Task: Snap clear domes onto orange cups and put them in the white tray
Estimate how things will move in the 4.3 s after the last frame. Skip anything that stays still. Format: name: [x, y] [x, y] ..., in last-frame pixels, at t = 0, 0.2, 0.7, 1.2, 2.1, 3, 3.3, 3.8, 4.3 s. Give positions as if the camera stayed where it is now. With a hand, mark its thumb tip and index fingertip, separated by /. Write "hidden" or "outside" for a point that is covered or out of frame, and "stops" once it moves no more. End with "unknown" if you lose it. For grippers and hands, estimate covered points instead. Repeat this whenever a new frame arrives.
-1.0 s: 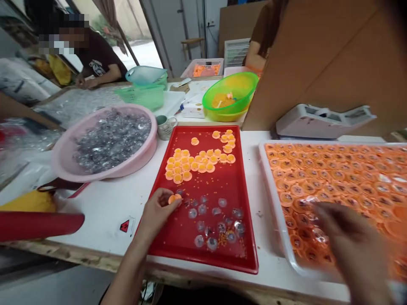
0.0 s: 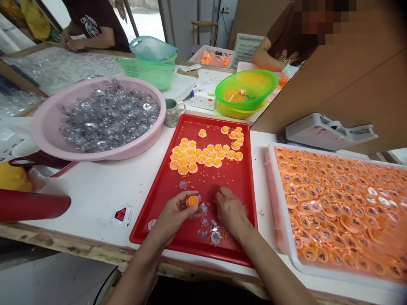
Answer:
orange cup: [192, 201] [199, 200] [223, 205] [223, 205] [227, 203] [234, 208] [231, 202] [241, 210] [245, 213]
clear plastic dome: hidden [223, 202] [232, 208] [236, 212] [229, 216] [234, 207] hidden hidden hidden
left hand: [202, 203]/[199, 193] [208, 203]/[205, 194] [233, 209]/[230, 202] [229, 210]/[226, 201] [228, 197]/[226, 201] [238, 204]/[238, 202] [234, 198]/[230, 189] [243, 215]/[239, 206] [243, 218]/[252, 206]
right hand: [218, 201]/[216, 207] [225, 200]/[226, 206] [232, 209]/[232, 205] [237, 212]/[242, 210] [232, 216]/[234, 213] [235, 207]/[239, 210] [234, 208]/[234, 210] [244, 217]/[244, 203] [252, 219]/[250, 215]

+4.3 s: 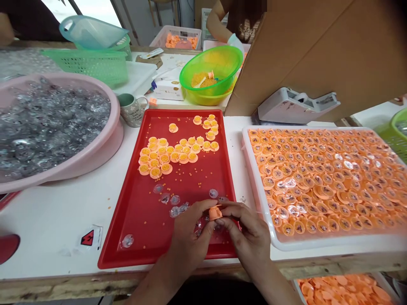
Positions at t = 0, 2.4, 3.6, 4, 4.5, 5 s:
orange cup: [167, 169] [176, 180] [197, 205] [206, 208] stops
left hand: [215, 218]/[221, 203] [178, 182]/[174, 178] [197, 212]/[199, 199] [202, 214]/[210, 202] [206, 220]/[208, 204] [206, 217]/[208, 211]
right hand: [224, 216]/[220, 215] [269, 209]/[263, 204] [206, 205]/[210, 205] [205, 207]/[209, 207] [214, 215]/[209, 208] [214, 216]/[209, 211]

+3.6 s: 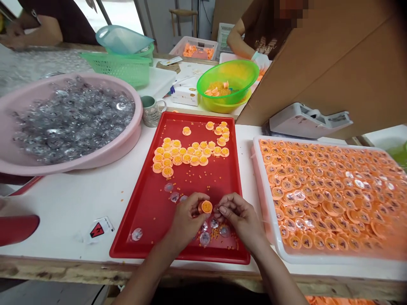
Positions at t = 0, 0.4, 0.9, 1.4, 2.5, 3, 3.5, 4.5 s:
orange cup: [206, 207] [215, 211] [217, 211] [218, 212] [257, 210] outside hidden hidden
orange cup: [167, 172] [167, 172] [167, 172] [167, 172] [171, 171] [188, 180] [208, 190] [187, 210]
left hand: [208, 212]/[210, 200] [212, 215]/[221, 205] [219, 221]/[221, 206] [218, 218]/[221, 213] [167, 176]/[168, 172] unknown
right hand: [219, 206]/[221, 207] [216, 209]/[219, 210] [225, 217]/[223, 209] [225, 218]/[221, 213] [256, 215]/[255, 206] outside [384, 223]/[376, 224] [210, 209]/[205, 213]

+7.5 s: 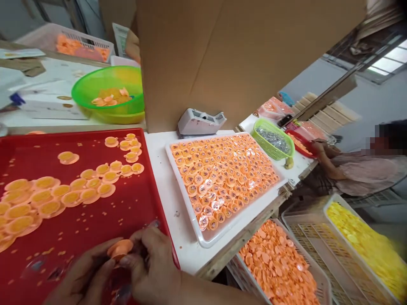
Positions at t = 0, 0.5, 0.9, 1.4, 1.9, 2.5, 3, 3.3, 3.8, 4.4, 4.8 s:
orange cup: outside outside outside [6, 258] [30, 291] [89, 274] [110, 264] [120, 263] [122, 266] [119, 266] [116, 272]
clear plastic dome: hidden hidden hidden hidden hidden [115, 253] [120, 255] [121, 268] hidden hidden hidden
right hand: [125, 259]/[126, 255] [221, 193]/[225, 195] unknown

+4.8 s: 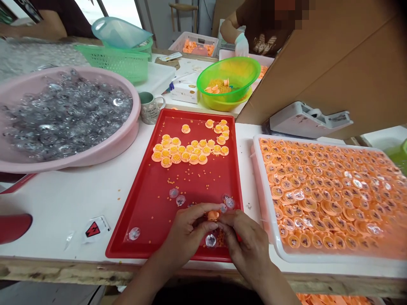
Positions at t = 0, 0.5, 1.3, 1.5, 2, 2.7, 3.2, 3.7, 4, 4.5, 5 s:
orange cup: [213, 216] [214, 217] [213, 210] [215, 213] [216, 215] [298, 209] hidden hidden hidden hidden hidden
orange cup: [166, 163] [166, 163] [166, 163] [166, 163] [166, 163] [166, 163] [166, 162] [167, 178] [177, 197] [194, 203] [188, 206]
left hand: [217, 221]/[222, 210] [219, 223]/[220, 211] [217, 216]/[217, 202] [217, 219]/[222, 209] [215, 219]/[215, 209] [217, 187]/[210, 180] [164, 166]/[165, 159] [170, 177]/[169, 178] [183, 196]/[175, 193] [204, 202]/[201, 200] [197, 205]/[195, 198]
right hand: [226, 224]/[217, 226] [226, 224]/[221, 228] [218, 217]/[219, 218] [223, 217]/[223, 209] [226, 222]/[222, 215] [301, 207]/[299, 209] [268, 215]/[268, 213] [203, 212]/[195, 214] [202, 210]/[195, 213] [216, 207]/[215, 207] [211, 221]/[202, 223]

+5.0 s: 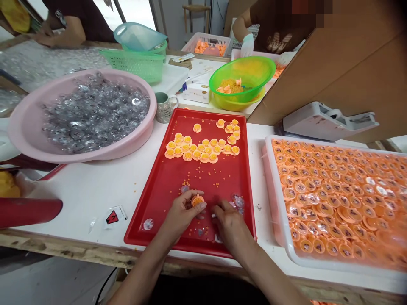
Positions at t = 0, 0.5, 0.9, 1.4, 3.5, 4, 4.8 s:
orange cup: [198, 202] [206, 205] [222, 217] [223, 213] hidden hidden hidden
orange cup: [187, 156] [187, 156] [187, 156] [187, 156] [192, 174] [196, 196] [213, 201]
left hand: [208, 201]/[205, 194] [214, 213]/[213, 196] [232, 223]/[235, 210] [226, 220]/[232, 204] [209, 176]/[202, 173] [208, 193]/[200, 191] [227, 202]/[225, 194]
right hand: [220, 218]/[211, 218] [223, 216]/[225, 218] [228, 213]/[231, 218] [233, 217]/[230, 219] [317, 209]/[314, 207] [239, 203]/[230, 199] [234, 216]/[230, 218]

